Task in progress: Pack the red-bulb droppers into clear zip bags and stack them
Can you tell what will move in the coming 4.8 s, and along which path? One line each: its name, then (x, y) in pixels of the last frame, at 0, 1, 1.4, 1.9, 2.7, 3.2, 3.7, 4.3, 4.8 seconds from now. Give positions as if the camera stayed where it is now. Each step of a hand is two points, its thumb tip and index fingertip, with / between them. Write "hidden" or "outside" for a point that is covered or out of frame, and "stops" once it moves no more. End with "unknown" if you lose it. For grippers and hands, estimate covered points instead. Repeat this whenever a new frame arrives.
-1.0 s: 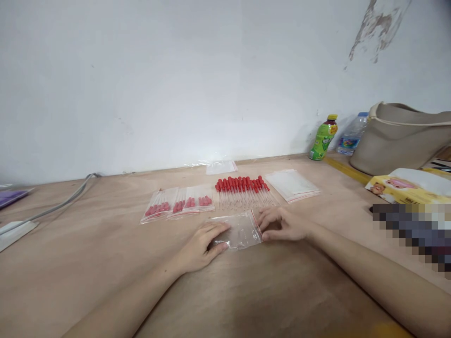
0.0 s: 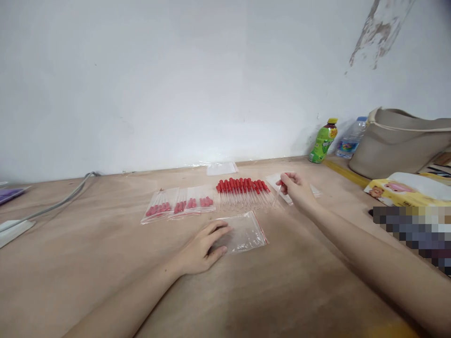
red-bulb dropper: (282, 185) (247, 238) (245, 237) (248, 245) stops
red-bulb dropper: hidden hidden hidden (272, 188) (283, 198) (276, 217) (265, 225) (246, 242) (246, 242)
left hand: (224, 248)/(234, 229) (235, 253)/(240, 227) (228, 244)/(232, 234) (226, 245)/(233, 245) (227, 249)/(239, 244) (227, 250)/(239, 244) (227, 249)/(237, 229) (227, 251)/(238, 235) (227, 250)/(238, 238)
right hand: (280, 174)/(280, 177) (261, 236)/(263, 235) (266, 220)/(264, 225) (266, 187)/(268, 183) (284, 191)/(282, 190) (279, 210)/(280, 199) (277, 226)/(272, 222) (268, 235)/(263, 239) (267, 188)/(272, 185)

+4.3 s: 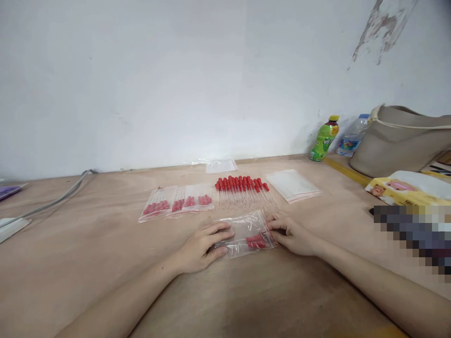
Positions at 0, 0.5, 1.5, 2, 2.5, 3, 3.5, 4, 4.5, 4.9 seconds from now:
red-bulb dropper: (269, 193) (269, 191) (282, 209) (260, 227) (251, 234) (244, 235) stops
red-bulb dropper: hidden hidden hidden hidden hidden hidden (265, 188) (281, 203) (273, 213) (252, 230)
right hand: (267, 234)/(262, 238) (266, 186)/(271, 183) (281, 206)/(287, 197) (273, 227)/(264, 225) (270, 232)/(265, 230) (273, 204)/(272, 204) (259, 191)/(262, 187) (277, 200)/(282, 183) (279, 205)/(282, 204) (265, 225)/(263, 223)

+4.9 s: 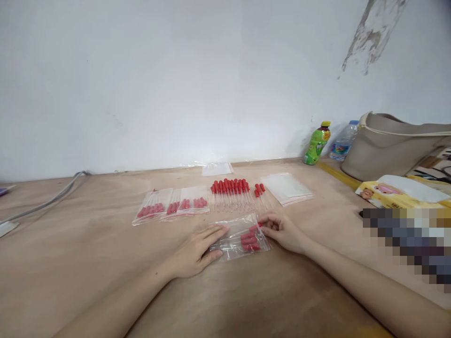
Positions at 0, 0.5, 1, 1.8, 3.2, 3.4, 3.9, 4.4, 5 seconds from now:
clear zip bag: (240, 237) (241, 237) (241, 237) (241, 238) (239, 238) (240, 237) (241, 235) (224, 230) (162, 205)
red-bulb dropper: (246, 233) (236, 233) (236, 233) (236, 233) (236, 233) (236, 233) (237, 230) hidden hidden
red-bulb dropper: (265, 193) (265, 193) (266, 200) (268, 213) (235, 227) (235, 229) (236, 225) hidden hidden
right hand: (259, 228)/(257, 226) (261, 218)/(258, 220) unknown

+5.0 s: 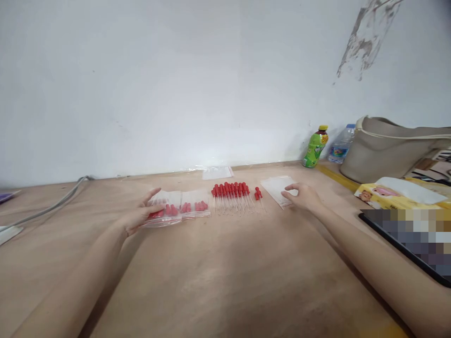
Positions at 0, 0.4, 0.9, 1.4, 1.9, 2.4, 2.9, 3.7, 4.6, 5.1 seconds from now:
clear zip bag: (285, 191) (284, 190) (226, 225) (230, 242) (231, 242) (230, 241) (232, 240) (232, 240) (240, 244) (241, 242)
red-bulb dropper: hidden hidden hidden (262, 199) (269, 191) (268, 215) (261, 224) (245, 240) (246, 249) (244, 253)
red-bulb dropper: hidden hidden hidden (260, 195) (267, 197) stops
left hand: (168, 203)/(162, 187) (166, 209)/(163, 198) (191, 209)/(192, 198) (227, 259)/(239, 246) (225, 262)/(240, 248) (229, 264)/(245, 257) (229, 264)/(245, 256) (229, 266)/(246, 256) (228, 265)/(237, 243) (227, 263)/(237, 249)
right hand: (283, 193)/(285, 191) (287, 196)/(288, 199) (250, 231)/(240, 229) (261, 201)/(260, 196) (263, 197)/(269, 177) (266, 212)/(277, 201) (268, 215)/(270, 212) (256, 241)/(253, 235) (262, 237)/(262, 241) (262, 229)/(264, 228)

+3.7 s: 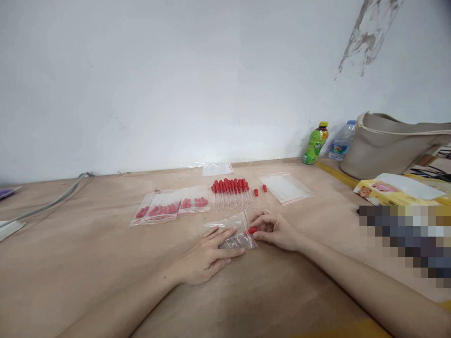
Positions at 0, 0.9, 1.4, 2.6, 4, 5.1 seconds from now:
clear zip bag: (231, 235) (239, 238) (240, 237) (242, 237) hidden (241, 236)
red-bulb dropper: (244, 235) (245, 244) stops
red-bulb dropper: (267, 194) (267, 194) (267, 194) (263, 222) (240, 240) (240, 240)
red-bulb dropper: (257, 199) (257, 199) (257, 199) (257, 199) (274, 199) (264, 221)
left hand: (228, 260)/(244, 251) (227, 259)/(236, 237) (226, 257)/(236, 243) (227, 260)/(235, 232) unknown
right hand: (254, 236)/(252, 230) (260, 232)/(261, 235) (261, 224)/(263, 223) (272, 212)/(273, 212) (271, 195)/(274, 181) (276, 209)/(277, 209)

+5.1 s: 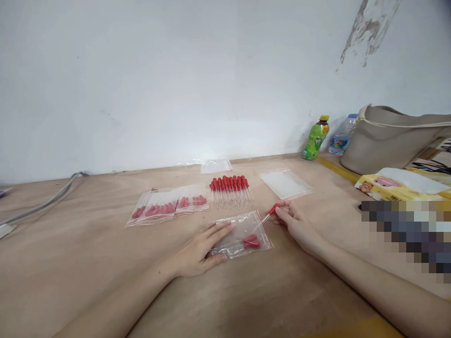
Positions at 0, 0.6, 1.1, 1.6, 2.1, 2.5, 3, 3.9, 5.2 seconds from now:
red-bulb dropper: (265, 219) (243, 232) (238, 235) stops
red-bulb dropper: hidden hidden hidden (252, 186) (264, 189) (272, 208) (265, 211) (242, 226) (237, 232)
red-bulb dropper: hidden hidden hidden hidden (266, 188) (266, 188) (266, 188) (266, 188) (272, 203)
right hand: (276, 206)/(278, 206) (261, 227)/(257, 224) (260, 203)/(259, 204) (248, 187)/(251, 179) (259, 188)/(262, 178) (273, 202)/(279, 195) (273, 203)/(273, 200) (258, 220)/(254, 221) (270, 201)/(280, 193)

